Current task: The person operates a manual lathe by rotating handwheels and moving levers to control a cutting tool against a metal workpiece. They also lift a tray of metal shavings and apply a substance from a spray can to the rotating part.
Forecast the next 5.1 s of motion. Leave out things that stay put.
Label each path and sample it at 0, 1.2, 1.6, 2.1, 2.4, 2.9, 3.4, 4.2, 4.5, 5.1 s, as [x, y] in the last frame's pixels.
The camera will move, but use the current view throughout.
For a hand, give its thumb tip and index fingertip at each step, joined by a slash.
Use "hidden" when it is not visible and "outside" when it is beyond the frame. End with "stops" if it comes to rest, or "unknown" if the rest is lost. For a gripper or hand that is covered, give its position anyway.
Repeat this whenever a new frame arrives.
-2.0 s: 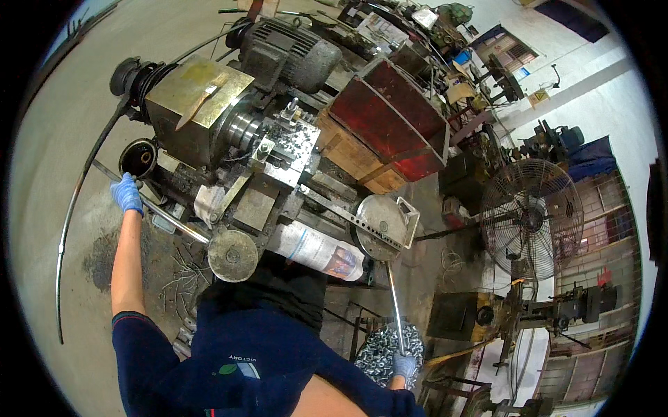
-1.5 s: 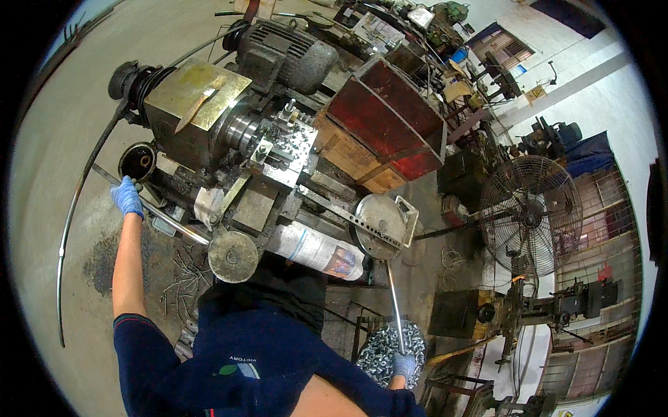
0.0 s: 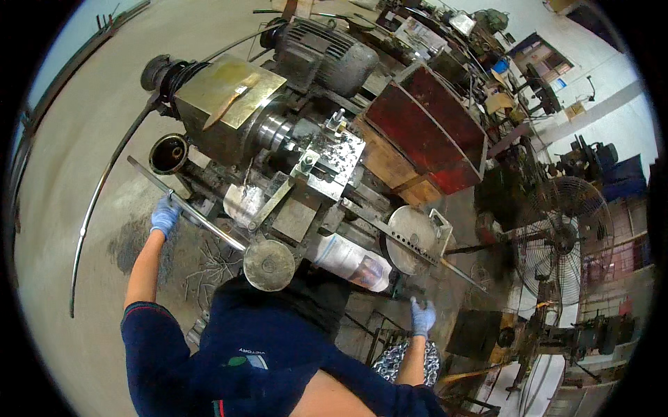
long curved steel lever: [102, 181] [102, 181] [102, 181] [102, 181] [102, 181] [120, 187] [120, 197] [133, 172] stops
wooden-handled brush: [230, 102] [230, 102] [230, 102] [230, 102] [230, 102] [230, 102] [230, 102] [230, 98] [269, 138] [272, 140]
small metal fitting: [291, 142] [291, 142] [291, 142] [291, 142] hidden hidden hidden hidden [383, 269] [393, 276]
left hand: [171, 201]/[166, 201] [239, 194]/[249, 193] [201, 249]/[200, 251] [132, 219]/[129, 215] [83, 200]/[81, 204] [108, 217]/[107, 233] [118, 224]/[113, 235] [222, 121]/[214, 95] [256, 153]/[258, 139] [260, 155]/[260, 142]
right hand: [413, 297]/[425, 297] [392, 305]/[395, 305] [387, 300]/[391, 299] [355, 212]/[365, 196] [268, 156]/[293, 144] [266, 149]/[291, 143] [271, 149]/[294, 142] [365, 221]/[374, 208] [376, 268]/[379, 263] [390, 279]/[393, 274]

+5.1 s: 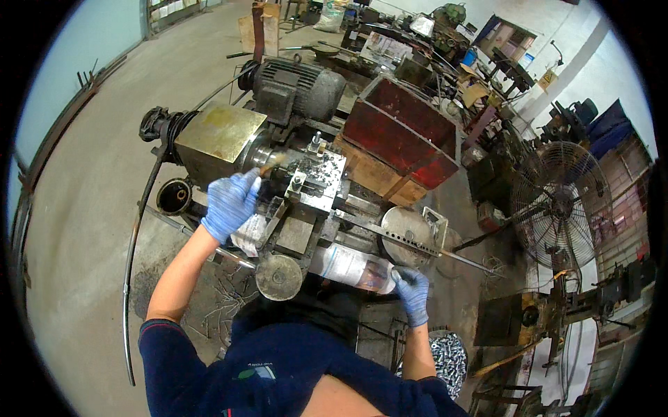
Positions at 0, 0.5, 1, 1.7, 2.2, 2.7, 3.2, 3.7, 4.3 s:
wooden-handled brush: [266, 168] [224, 139] [232, 139] stops
small metal fitting: [396, 272] [437, 311] hidden hidden hidden hidden hidden hidden hidden
small metal fitting: hidden hidden hidden hidden hidden hidden [433, 320] [260, 224] [265, 237]
left hand: [257, 180]/[256, 170] [211, 155]/[207, 139] [222, 216]/[220, 215] [223, 215]/[222, 215] [222, 214]/[221, 214] [223, 214]/[222, 214] [225, 204]/[226, 203] [289, 258]/[299, 240] [315, 263]/[303, 277]
right hand: [394, 275]/[396, 271] [436, 312]/[438, 316] [426, 341]/[432, 345] [418, 346]/[425, 344] [422, 338]/[425, 336] [426, 334]/[432, 335] [437, 320]/[437, 323] [306, 294]/[309, 284] [285, 296]/[303, 278]

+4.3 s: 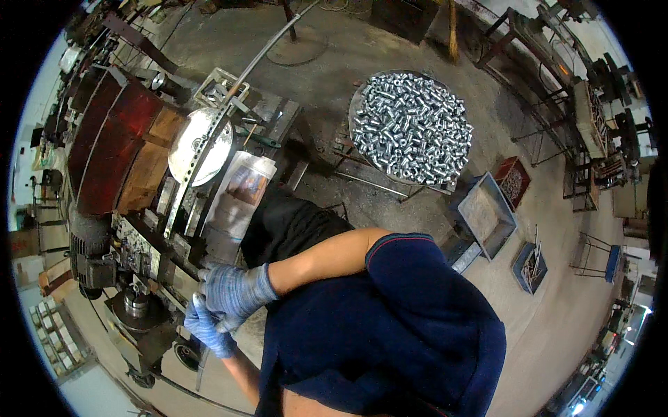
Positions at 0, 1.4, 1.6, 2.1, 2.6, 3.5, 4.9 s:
long curved steel lever: [198, 396] [220, 405] [219, 409] outside outside outside outside
steel lever with round hub: [205, 360] [205, 360] [205, 360] [205, 360] [205, 360] [210, 346] [205, 362]
straight steel lever on disc: [274, 40] [274, 40] [274, 40] [274, 40] [274, 40] [283, 42] [347, 77]
lathe carriage with tool block: [137, 250] [137, 250] [137, 250] [137, 250] [137, 250] [137, 250] [132, 274]
small metal fitting: [199, 299] hidden hidden hidden hidden [132, 292] [132, 292]
left hand: [194, 296]/[211, 303] [244, 398]/[250, 398] [243, 398]/[248, 398] [247, 400]/[252, 404] outside [225, 346]/[223, 347] [199, 365]/[201, 364]
right hand: [228, 326]/[215, 300] [154, 301]/[140, 278] [154, 298]/[141, 279] [151, 307]/[143, 284] [147, 312]/[140, 287] [252, 86]/[246, 67] [390, 96]/[398, 82]

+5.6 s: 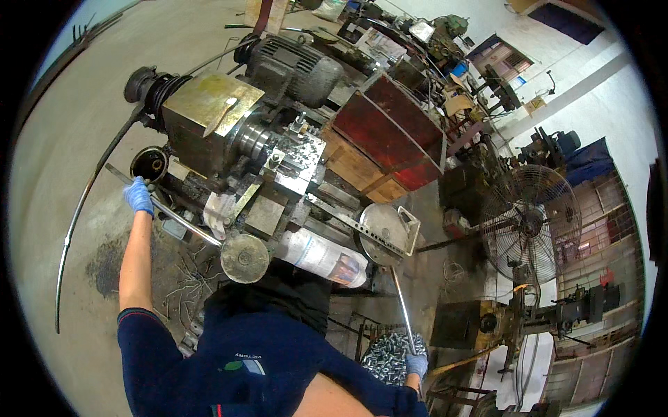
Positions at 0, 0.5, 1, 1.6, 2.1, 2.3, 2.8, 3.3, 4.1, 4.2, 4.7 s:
straight steel lever on disc: [404, 313] [404, 313] [401, 314] [400, 316] [400, 315] [399, 315] [397, 318] [401, 304] [435, 271] stops
lathe carriage with tool block: [294, 160] [295, 160] [295, 160] [296, 159] [296, 158] [296, 158] [303, 158] [310, 158] [301, 158] stops
left hand: [139, 174]/[140, 176] [139, 173]/[141, 176] [139, 174]/[140, 177] [138, 174]/[139, 176] [138, 174]/[139, 176] [137, 174]/[137, 176] [135, 175]/[137, 177] [133, 175]/[135, 178] [162, 213]/[157, 212] [171, 220]/[164, 218] [173, 224]/[170, 221]
right hand: [407, 351]/[418, 348] [407, 354]/[416, 359] [405, 357]/[412, 362] [400, 359]/[409, 364] [400, 360]/[409, 364] [399, 360]/[407, 363] [397, 359]/[404, 364] [403, 324]/[408, 327] [399, 273]/[410, 271] [392, 269]/[402, 267] [289, 210]/[302, 190]

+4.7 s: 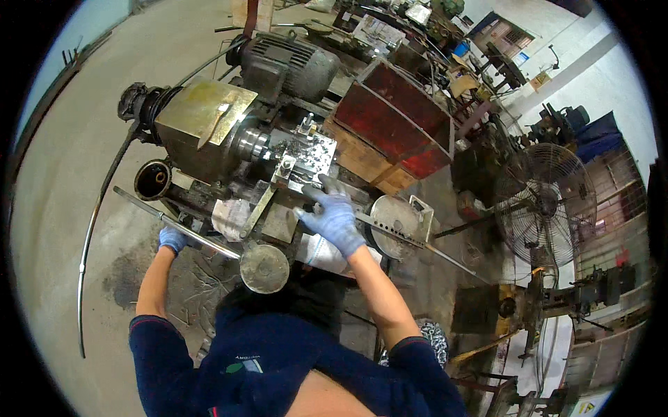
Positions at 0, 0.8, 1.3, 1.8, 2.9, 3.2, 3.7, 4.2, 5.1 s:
long curved steel lever: [93, 216] [95, 215] [97, 221] [118, 231] [112, 227] stops
wooden-handled brush: [215, 123] [215, 123] [215, 123] [215, 123] [215, 123] [217, 133] [270, 161] [215, 121] [209, 121]
small metal fitting: [270, 149] [270, 149] hidden hidden hidden [343, 265] [354, 269] [381, 283] hidden
left hand: [186, 235]/[182, 232] [93, 216]/[89, 210] [99, 227]/[92, 237] [126, 241]/[119, 254] [207, 144]/[196, 123] [210, 147]/[206, 132] [260, 177]/[258, 169] [208, 137]/[205, 125] [154, 149]/[148, 139]
right hand: [301, 213]/[313, 192] [247, 262]/[244, 232] [253, 166]/[277, 156] [254, 163]/[274, 151] [359, 181]/[371, 168] [338, 266]/[345, 257] [348, 272]/[354, 265] [378, 284]/[382, 280] [401, 324]/[407, 327]

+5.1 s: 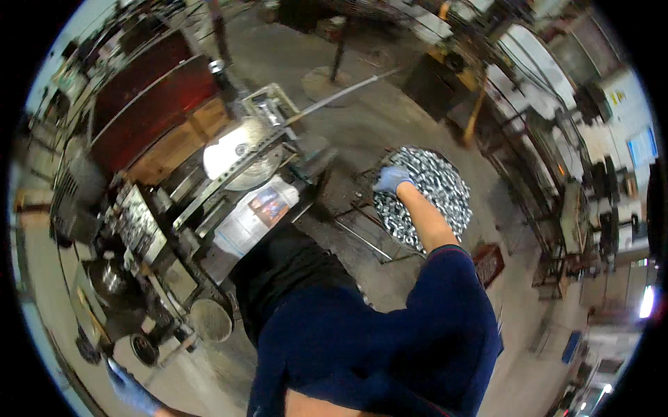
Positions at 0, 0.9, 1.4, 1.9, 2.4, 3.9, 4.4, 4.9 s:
long curved steel lever: [123, 384] [123, 384] [123, 384] [155, 405] [175, 397] [168, 406] [179, 403] [183, 402]
small metal fitting: hidden [186, 278] [183, 292] [125, 273] hidden hidden [124, 254] [124, 254]
left hand: [112, 360]/[107, 357] [184, 275]/[203, 262] [179, 282]/[188, 284] [148, 396]/[152, 398] [184, 402]/[187, 408] outside [182, 416]/[184, 416] [179, 405]/[181, 410]
right hand: [376, 189]/[387, 182] [217, 296]/[200, 284] [205, 310]/[190, 293] [137, 287]/[139, 259] [140, 275]/[139, 248] [130, 261]/[131, 238] [118, 240]/[118, 232] [177, 166]/[180, 161]

